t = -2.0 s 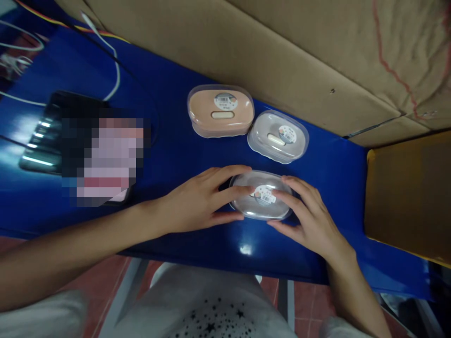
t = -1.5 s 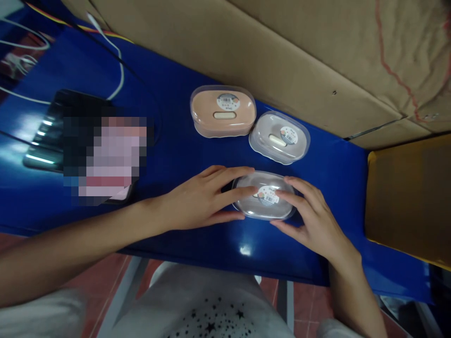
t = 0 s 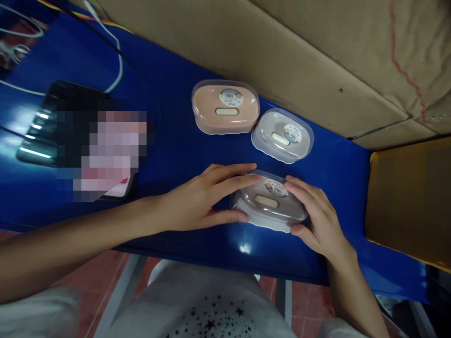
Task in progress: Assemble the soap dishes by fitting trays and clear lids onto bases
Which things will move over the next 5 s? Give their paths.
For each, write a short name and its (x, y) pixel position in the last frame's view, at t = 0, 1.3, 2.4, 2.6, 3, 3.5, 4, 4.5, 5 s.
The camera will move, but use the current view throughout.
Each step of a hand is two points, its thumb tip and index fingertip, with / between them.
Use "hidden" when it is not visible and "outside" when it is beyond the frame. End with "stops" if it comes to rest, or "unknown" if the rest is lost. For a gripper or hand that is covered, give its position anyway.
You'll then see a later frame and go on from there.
clear soap dish lid with sticker: (226, 102) (232, 107) (230, 174) (228, 165) stops
peach slotted tray: (224, 110) (224, 110) (224, 110) (224, 110) (231, 107) (237, 169) (223, 208) (230, 223) (227, 223)
clear soap dish lid with sticker: (284, 133) (284, 133) (284, 133) (284, 133) (284, 133) (284, 133) (285, 133) (298, 140) (278, 122)
clear soap dish lid with sticker: (271, 196) (343, 168) (363, 173) (372, 175) (386, 181) (393, 180) stops
light grey slotted tray: (268, 203) (337, 173) (357, 177) (365, 179) (379, 185) (387, 185) stops
cream soap dish base: (266, 201) (328, 169) hidden hidden hidden (351, 171) stops
left hand: (245, 218)/(264, 180) (225, 148)/(233, 120) (226, 188)/(230, 157) (236, 151)/(238, 118) (230, 123)/(229, 108) (227, 191)/(232, 175) (211, 219)/(223, 207) (246, 224)/(259, 211) (279, 213)/(289, 194)
right hand: (288, 233)/(285, 184) (335, 183)/(341, 163) (316, 174)/(332, 150) (311, 177)/(325, 153) (308, 181)/(318, 155) (294, 189)/(295, 164) (286, 163)/(286, 133) (299, 163)/(292, 130) (275, 142)/(278, 111)

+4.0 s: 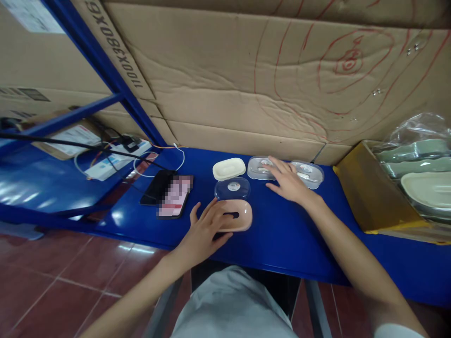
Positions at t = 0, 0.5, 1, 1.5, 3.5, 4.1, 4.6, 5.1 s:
peach slotted tray: (232, 216) (234, 220) (220, 213) stops
light grey slotted tray: (261, 172) (261, 172) (261, 172) (280, 195) (266, 181) (267, 186) stops
clear soap dish lid with sticker: (307, 173) (307, 173) (307, 173) (307, 173) (305, 182) (294, 167) stops
light grey slotted tray: (306, 176) (306, 176) (306, 176) (306, 176) (306, 176) (306, 176) (308, 194) (312, 205)
cream soap dish base: (304, 176) (304, 176) (304, 176) (304, 176) (304, 176) (304, 176) (312, 196) (316, 210)
left hand: (226, 230)/(232, 218) (248, 224)/(255, 214) (270, 215)/(274, 201) (269, 207)/(279, 200) (283, 197)/(284, 193) (313, 241)/(321, 222) (262, 235)/(274, 221) (257, 239)/(265, 223)
right hand: (267, 183)/(261, 166) (270, 178)/(264, 165) (261, 175)/(258, 159) (270, 177)/(265, 167) (294, 178)/(293, 164) (286, 178)/(285, 159) (309, 196)/(303, 186) (322, 222)/(310, 210)

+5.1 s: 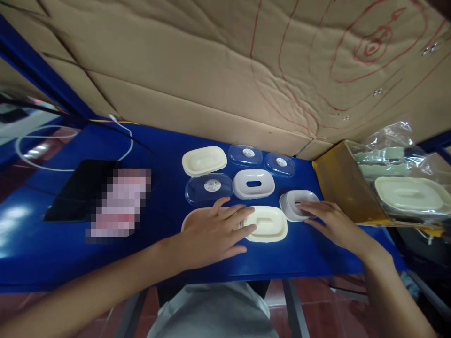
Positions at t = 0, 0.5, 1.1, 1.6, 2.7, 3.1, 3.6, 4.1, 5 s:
clear soap dish lid with sticker: (209, 189) (209, 189) (209, 189) (209, 189) (209, 189) (208, 190) (214, 188) (198, 134) (206, 146)
light grey slotted tray: (300, 205) (305, 211) (303, 211) (305, 217) (289, 183) (290, 185) (293, 186) stops
cream soap dish base: (300, 207) (306, 216) (304, 213) (302, 225) stops
left hand: (245, 248)/(254, 229) (243, 246)/(249, 232) (243, 244)/(246, 233) (246, 249)/(247, 234) (213, 186)/(212, 173) (209, 201)/(211, 175) (212, 202)/(223, 176) (205, 146)/(197, 125) (209, 156)/(210, 140)
right hand: (306, 220)/(295, 207) (320, 224)/(306, 214) (305, 231)/(300, 218) (311, 236)/(306, 224) (286, 199)/(282, 191) (283, 199)/(279, 193) stops

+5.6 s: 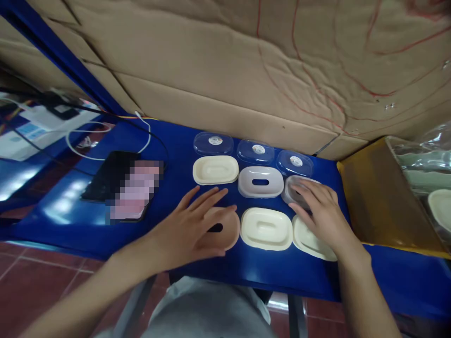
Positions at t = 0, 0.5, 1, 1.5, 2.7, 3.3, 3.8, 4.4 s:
peach slotted tray: (217, 229) (215, 209) (211, 211) (211, 211) (211, 211) (211, 211) (211, 211) (217, 194)
cream soap dish base: (216, 170) (216, 170) (217, 171) (216, 171) (214, 169) (213, 173) (213, 173) (198, 182)
light grey slotted tray: (302, 192) (302, 187) (312, 184) (312, 184) (304, 186) (292, 182) stops
left hand: (223, 240)/(233, 205) (221, 194)/(228, 173) (216, 182)/(217, 160) (210, 186)/(215, 162) (210, 182)/(213, 157) (205, 186)/(212, 163) (205, 186)/(213, 162) (199, 196)/(215, 164)
right hand: (291, 204)/(288, 188) (284, 193)/(279, 181) (268, 198)/(255, 167) (273, 197)/(265, 165) (301, 198)/(293, 170) (273, 203)/(259, 180) (230, 228)/(216, 199) (230, 216)/(224, 196)

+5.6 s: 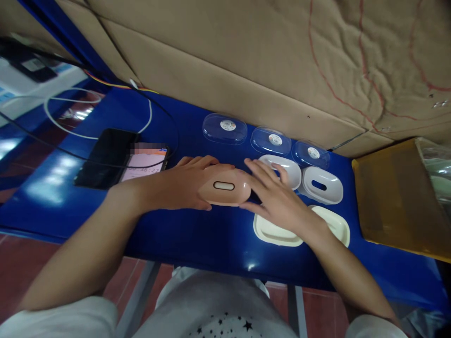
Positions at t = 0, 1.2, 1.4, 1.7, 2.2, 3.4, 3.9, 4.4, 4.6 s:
clear soap dish lid with sticker: (225, 129) (229, 128) (231, 136) (227, 158) (224, 165) (233, 164) (227, 148) stops
peach slotted tray: (224, 186) (218, 166) (218, 168) (219, 167) (224, 169) (232, 168) (226, 152) stops
cream soap dish base: (224, 186) (218, 166) hidden hidden hidden hidden hidden hidden hidden
cream soap dish base: (276, 232) (276, 232) (276, 232) (276, 232) (276, 232) (276, 232) (276, 232) (273, 219) (265, 216)
left hand: (210, 203)/(234, 169) (223, 169)/(219, 117) (222, 162)/(219, 117) (226, 179)/(233, 146) (216, 185)/(230, 154) (221, 179)/(235, 156) (255, 232)/(274, 216) (251, 237)/(264, 217) (248, 236)/(259, 210)
right hand: (242, 202)/(236, 174) (233, 142)/(231, 123) (238, 150)/(236, 130) (239, 174)/(234, 154) (236, 182)/(225, 162) (253, 189)/(242, 163) (296, 198)/(292, 173) (280, 194)/(283, 168) (282, 196)/(283, 171)

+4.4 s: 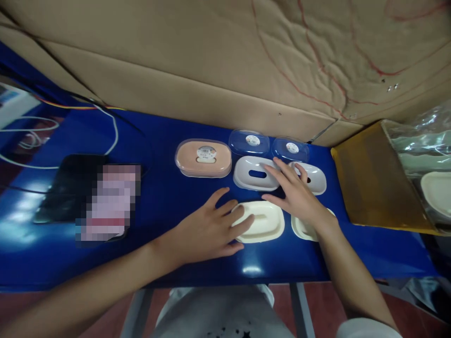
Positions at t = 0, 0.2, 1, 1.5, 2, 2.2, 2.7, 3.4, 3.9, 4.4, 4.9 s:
light grey slotted tray: (256, 174) (258, 177) (268, 185) (256, 200) (244, 212) (244, 211) (246, 205) (248, 203) (249, 196) (248, 196) (248, 201)
cream soap dish base: (258, 222) (250, 219) (261, 227) (255, 220) (241, 210) (241, 209) (243, 203) (246, 202) (248, 196) (247, 196) (246, 201)
left hand: (241, 243)/(251, 220) (238, 242)/(245, 213) (241, 237)/(249, 237) (235, 223)/(254, 212) (238, 243)/(260, 210) (235, 240)/(258, 208) (235, 230)/(252, 201) (227, 220)/(239, 197) (230, 214)/(240, 192) (232, 214)/(241, 192) (235, 222)/(242, 194)
right hand: (265, 194)/(263, 167) (267, 195)/(264, 171) (276, 206)/(277, 185) (268, 221)/(264, 198) (257, 229)/(251, 207) (256, 226)/(249, 205) (261, 220)/(252, 199) (263, 220)/(256, 199) (264, 213)/(256, 191) (263, 214)/(255, 182) (255, 168)/(256, 145)

